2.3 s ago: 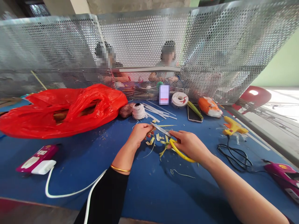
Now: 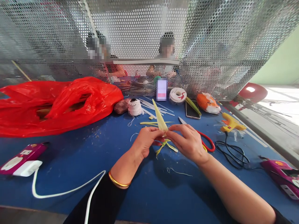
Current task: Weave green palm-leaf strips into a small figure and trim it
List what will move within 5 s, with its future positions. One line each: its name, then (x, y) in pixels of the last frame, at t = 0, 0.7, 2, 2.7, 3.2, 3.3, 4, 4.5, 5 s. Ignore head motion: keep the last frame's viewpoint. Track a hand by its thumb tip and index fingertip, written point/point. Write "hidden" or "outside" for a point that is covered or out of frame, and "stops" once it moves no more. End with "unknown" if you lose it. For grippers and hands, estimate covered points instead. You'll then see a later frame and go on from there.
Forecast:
pale green tapered leaf: (160, 120) (165, 115) (164, 117) (162, 117) (169, 115) (169, 115) (163, 117) (164, 116) (167, 115)
left hand: (167, 131)/(168, 133) (171, 131)/(171, 134) (166, 129)/(163, 129) (167, 131)/(167, 129) (170, 130)/(169, 129) (171, 130)/(169, 129) (167, 131)/(166, 130) (168, 130)/(167, 129) (171, 130)/(170, 130)
right hand: (170, 135)/(164, 135) (171, 131)/(171, 134) (172, 130)/(171, 128) (170, 131)/(167, 133) (171, 130)/(171, 132) (172, 129)/(172, 131) (169, 130)/(174, 129) (171, 130)/(170, 131) (173, 129)/(173, 131)

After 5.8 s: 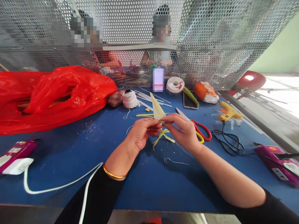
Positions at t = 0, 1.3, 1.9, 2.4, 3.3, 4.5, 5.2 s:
pale green tapered leaf: (157, 110) (161, 108) (160, 110) (163, 108) (157, 112) (164, 111) (158, 111)
left hand: (160, 121)/(161, 123) (165, 120)/(165, 123) (162, 121)/(162, 122) (165, 121)/(166, 120) (163, 122)/(162, 124) (167, 121)/(167, 123) (161, 122)/(161, 122)
right hand: (166, 123)/(161, 123) (166, 121)/(167, 121) (166, 122)/(164, 123) (168, 121)/(168, 122) (166, 122)/(163, 122) (166, 121)/(170, 113) (165, 123)/(163, 124)

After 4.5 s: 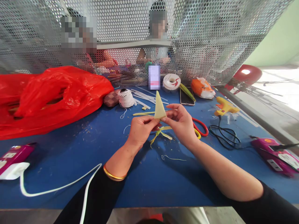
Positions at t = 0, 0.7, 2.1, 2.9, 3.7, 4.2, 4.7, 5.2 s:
left hand: (162, 119)/(163, 120) (157, 120)/(157, 121) (159, 119)/(158, 123) (160, 119)/(163, 118) (164, 116)/(164, 120) (158, 119)/(158, 119) (159, 119)/(161, 118) (164, 120)/(164, 121)
right hand: (162, 119)/(166, 111) (161, 120)/(159, 122) (162, 119)/(164, 118) (162, 119)/(163, 121) (164, 117)/(167, 113) (161, 120)/(165, 119) (163, 119)/(163, 121) (165, 117)/(166, 119)

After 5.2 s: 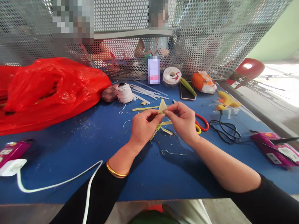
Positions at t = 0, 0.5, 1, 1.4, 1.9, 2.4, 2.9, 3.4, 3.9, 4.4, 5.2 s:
pale green tapered leaf: (162, 107) (155, 107) (157, 109) (161, 109) (160, 110) (156, 113) (159, 111) (161, 112) (159, 113) stops
right hand: (166, 112)/(167, 113) (162, 114)/(161, 114) (163, 114)/(163, 116) (164, 113)/(164, 113) (163, 112)/(167, 109) (161, 115)/(160, 116) (161, 114)/(163, 115) (161, 114)/(163, 110) (163, 113)/(164, 116) (163, 112)/(163, 113) (161, 114)/(160, 115)

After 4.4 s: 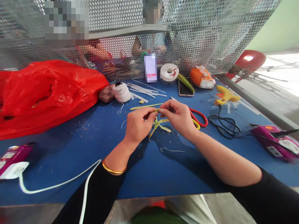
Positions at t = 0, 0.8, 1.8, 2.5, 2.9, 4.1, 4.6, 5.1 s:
pale green tapered leaf: (157, 111) (156, 112) (154, 113) (155, 114) (170, 98) (166, 103) stops
left hand: (157, 112)/(160, 112) (157, 112)/(158, 112) (157, 112)/(154, 115) (156, 112)/(156, 115) (131, 98)/(129, 96) (136, 106)/(138, 107) (122, 111)/(119, 112) (81, 95)/(82, 100)
right hand: (160, 110)/(160, 110) (158, 112)/(157, 113) (156, 115)/(155, 117) (156, 114)/(159, 117) (172, 99)/(173, 102) (169, 103)/(170, 107) stops

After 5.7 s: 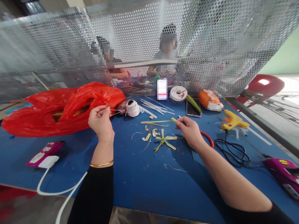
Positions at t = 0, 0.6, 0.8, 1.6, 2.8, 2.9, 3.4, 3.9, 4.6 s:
scissors with red and yellow handles: (199, 137) (199, 137) (199, 137) (199, 137) (199, 137) (189, 131) (192, 128) (154, 129) (151, 133)
pale green tapered leaf: (174, 121) (174, 120) (174, 120) (147, 145) (147, 150) (147, 152) (148, 157) (148, 158) (149, 160)
left hand: (109, 107)/(106, 108) (117, 108)/(116, 103) (117, 107)/(116, 102) (146, 147)/(147, 142) (146, 147)/(145, 150) (146, 149)/(145, 152) (147, 153)/(147, 158) (146, 155)/(146, 157) (147, 157)/(147, 159)
right hand: (175, 121)/(177, 125) (176, 122)/(177, 125) (176, 121)/(177, 125) (150, 145)/(152, 149) (161, 141)/(163, 140) (183, 137)/(183, 135) (193, 134)/(190, 124) (155, 139)/(154, 131) (148, 139)/(153, 137)

